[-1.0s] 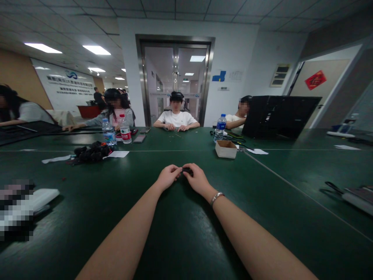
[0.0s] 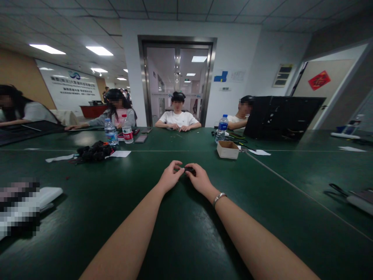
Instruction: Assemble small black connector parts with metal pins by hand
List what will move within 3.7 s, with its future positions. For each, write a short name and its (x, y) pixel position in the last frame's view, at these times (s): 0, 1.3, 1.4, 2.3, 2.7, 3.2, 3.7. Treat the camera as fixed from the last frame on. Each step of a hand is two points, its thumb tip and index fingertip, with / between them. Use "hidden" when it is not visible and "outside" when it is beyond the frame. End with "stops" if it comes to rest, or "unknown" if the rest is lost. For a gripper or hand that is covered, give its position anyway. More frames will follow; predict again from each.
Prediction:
left hand: (184, 169)/(183, 166) (183, 170)/(183, 166) (183, 171)/(184, 168) (183, 168)/(183, 172) (184, 168)/(183, 176) stops
right hand: (188, 173)/(185, 168) (187, 172)/(184, 168) (187, 172)/(184, 168) (187, 172)/(184, 168) (185, 175)/(181, 172) (193, 174)/(190, 170) (262, 180)/(261, 184)

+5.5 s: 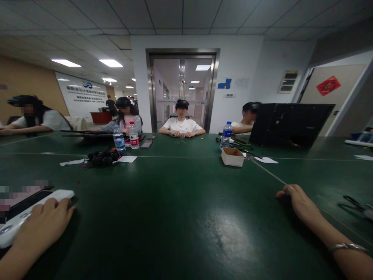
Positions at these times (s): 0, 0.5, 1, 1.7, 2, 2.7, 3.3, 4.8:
small black plug with metal pins: hidden hidden hidden (184, 180) (188, 179) (193, 178) (194, 178) (191, 173)
left hand: (73, 210)/(67, 208) (92, 204)/(90, 204) (141, 192)/(141, 192) (180, 170)/(183, 172) (185, 170)/(186, 173) (189, 171)/(190, 171) (189, 176)/(189, 175) (189, 170)/(187, 172)

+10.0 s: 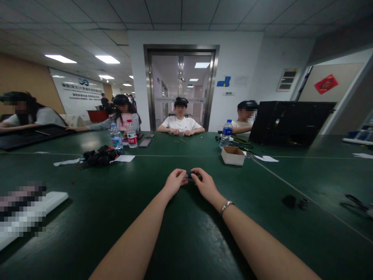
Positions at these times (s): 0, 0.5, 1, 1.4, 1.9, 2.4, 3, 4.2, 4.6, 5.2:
left hand: (188, 172)/(187, 172) (189, 177)/(187, 173) (185, 169)/(186, 174) (188, 174)/(187, 177) (188, 174)/(187, 176) (188, 175)/(187, 176) (188, 174)/(187, 178) (186, 169)/(187, 181) (189, 173)/(187, 175) (188, 173)/(187, 168)

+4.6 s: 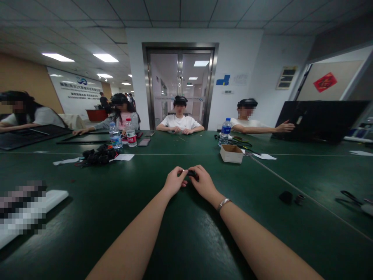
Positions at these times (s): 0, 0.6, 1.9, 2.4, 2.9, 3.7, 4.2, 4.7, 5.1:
black connector housing: (286, 198) (286, 198) (286, 198) (284, 196) (283, 194) (196, 181) stops
small black plug with metal pins: (191, 173) (191, 173) hidden hidden hidden hidden hidden hidden (71, 201)
left hand: (189, 170)/(186, 173) (187, 170)/(186, 165) (116, 179)/(112, 181) (88, 187)/(84, 194) (89, 187)/(81, 192) (90, 185)/(83, 192) (91, 187)/(86, 190) (82, 191)/(77, 194) (128, 185)/(133, 179)
right hand: (192, 176)/(188, 172) (189, 176)/(186, 171) (186, 180)/(187, 163) (248, 171)/(250, 164) (274, 192)/(273, 188) (193, 183)/(191, 179) stops

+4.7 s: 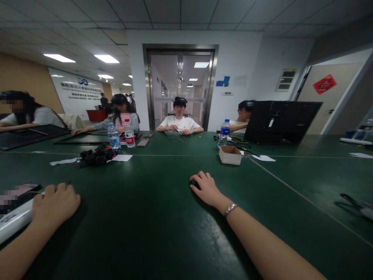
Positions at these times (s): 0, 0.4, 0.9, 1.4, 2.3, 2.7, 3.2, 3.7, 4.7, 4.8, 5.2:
black connector insert with metal pins: hidden hidden hidden (186, 183) (187, 178) (188, 178) (187, 179) (186, 178) (182, 175) stops
black connector housing: (194, 184) (193, 184) (195, 184) (196, 180) (196, 181) (195, 182) (194, 182) (195, 182) (191, 174) (187, 174) (186, 174)
left hand: (77, 192)/(72, 195) (123, 187)/(129, 180) (189, 184)/(196, 178) (188, 185)/(190, 183) (189, 178)/(186, 175) (190, 180)/(187, 177) (189, 180)/(188, 178) (189, 181)/(188, 177) (185, 175)/(183, 174) (183, 174)/(182, 172) (179, 171)/(177, 167)
right hand: (192, 186)/(190, 181) (192, 185)/(191, 181) (190, 188)/(193, 182) (192, 183)/(192, 179) (191, 183)/(189, 179) (193, 185)/(189, 175) (193, 185)/(187, 179) (193, 185)/(187, 176) (187, 177)/(188, 173) (184, 172)/(186, 170) (185, 172)/(186, 171)

